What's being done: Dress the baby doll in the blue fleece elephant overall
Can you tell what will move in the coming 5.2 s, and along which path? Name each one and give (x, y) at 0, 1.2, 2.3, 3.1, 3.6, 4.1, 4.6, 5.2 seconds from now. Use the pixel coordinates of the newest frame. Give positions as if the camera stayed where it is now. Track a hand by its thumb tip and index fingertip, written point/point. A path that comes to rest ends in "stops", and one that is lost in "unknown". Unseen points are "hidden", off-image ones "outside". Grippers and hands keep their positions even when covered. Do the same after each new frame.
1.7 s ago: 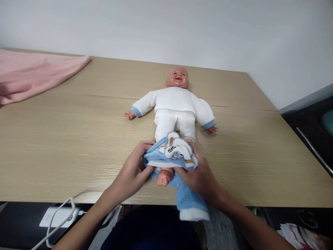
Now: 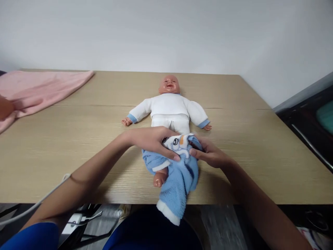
blue fleece elephant overall: (176, 170) (183, 167) (184, 161) (181, 152) (181, 149) (194, 157) (195, 170) (190, 166)
left hand: (181, 162)/(178, 152) (177, 171)/(179, 164) (177, 159)/(181, 157) (180, 142)/(186, 144) (175, 154)/(187, 149) (189, 160)/(192, 153) (182, 168)/(182, 156) (186, 162)/(186, 146)

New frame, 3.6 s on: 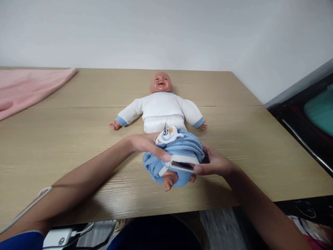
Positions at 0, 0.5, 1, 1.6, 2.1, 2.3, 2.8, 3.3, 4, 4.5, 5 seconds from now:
blue fleece elephant overall: (176, 154) (190, 161) (192, 173) (186, 169) (186, 166) (186, 165) (184, 162) (184, 155) (174, 160) (170, 144) (170, 146)
left hand: (169, 162)/(182, 152) (184, 164)/(188, 157) (178, 172)/(178, 159) (182, 166)/(181, 149) (181, 164)/(182, 149) (181, 167)/(186, 151) (180, 165)/(177, 161) (178, 166)/(177, 158) (155, 169)/(151, 163) (153, 137)/(152, 136) (150, 138)/(151, 135)
right hand: (191, 173)/(186, 160) (190, 167)/(192, 158) (200, 178)/(203, 168) (192, 172)/(195, 163) (192, 176)/(197, 161) (189, 178)/(200, 159) (195, 163)/(196, 156) (195, 156)/(195, 148) (191, 143)/(191, 142) (178, 125)/(180, 127) (179, 129)/(178, 126)

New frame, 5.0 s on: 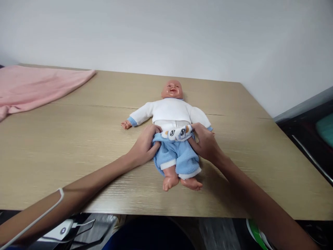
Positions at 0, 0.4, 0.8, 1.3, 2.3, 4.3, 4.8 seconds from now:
blue fleece elephant overall: (177, 150) (176, 147) (177, 152) (182, 150) (175, 139) (173, 139) (175, 141)
baby doll in white top: (172, 118) (172, 118) (172, 118) (175, 121) (174, 123) (172, 125) (172, 127)
left hand: (158, 140)/(160, 137) (159, 135)/(159, 133) (161, 155)/(160, 146) (157, 139)/(160, 136) (162, 125)/(158, 127) (154, 128)/(154, 124) (152, 122)/(156, 125)
right hand: (186, 134)/(186, 132) (187, 128)/(188, 126) (193, 143)/(193, 146) (195, 134)/(192, 130) (184, 124)/(188, 125) (192, 128)/(188, 126) (194, 122)/(187, 123)

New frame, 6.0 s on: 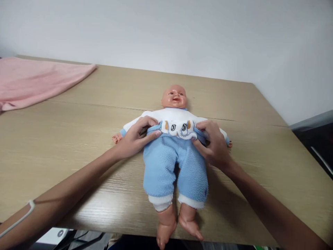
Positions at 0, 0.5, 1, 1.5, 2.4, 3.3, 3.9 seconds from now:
blue fleece elephant overall: (176, 156) (175, 156) (176, 154) (178, 156) (174, 152) (174, 152) (172, 149)
left hand: (161, 131)/(156, 130) (156, 129)/(152, 134) (152, 127)/(153, 129) (151, 125)/(150, 131) (153, 119)/(150, 125) (149, 112)/(149, 116) (152, 116)/(152, 118)
right hand: (193, 135)/(196, 132) (193, 132)/(194, 137) (204, 129)/(198, 133) (206, 128)/(203, 135) (202, 128)/(202, 134) (177, 106)/(173, 105) (150, 115)/(144, 113)

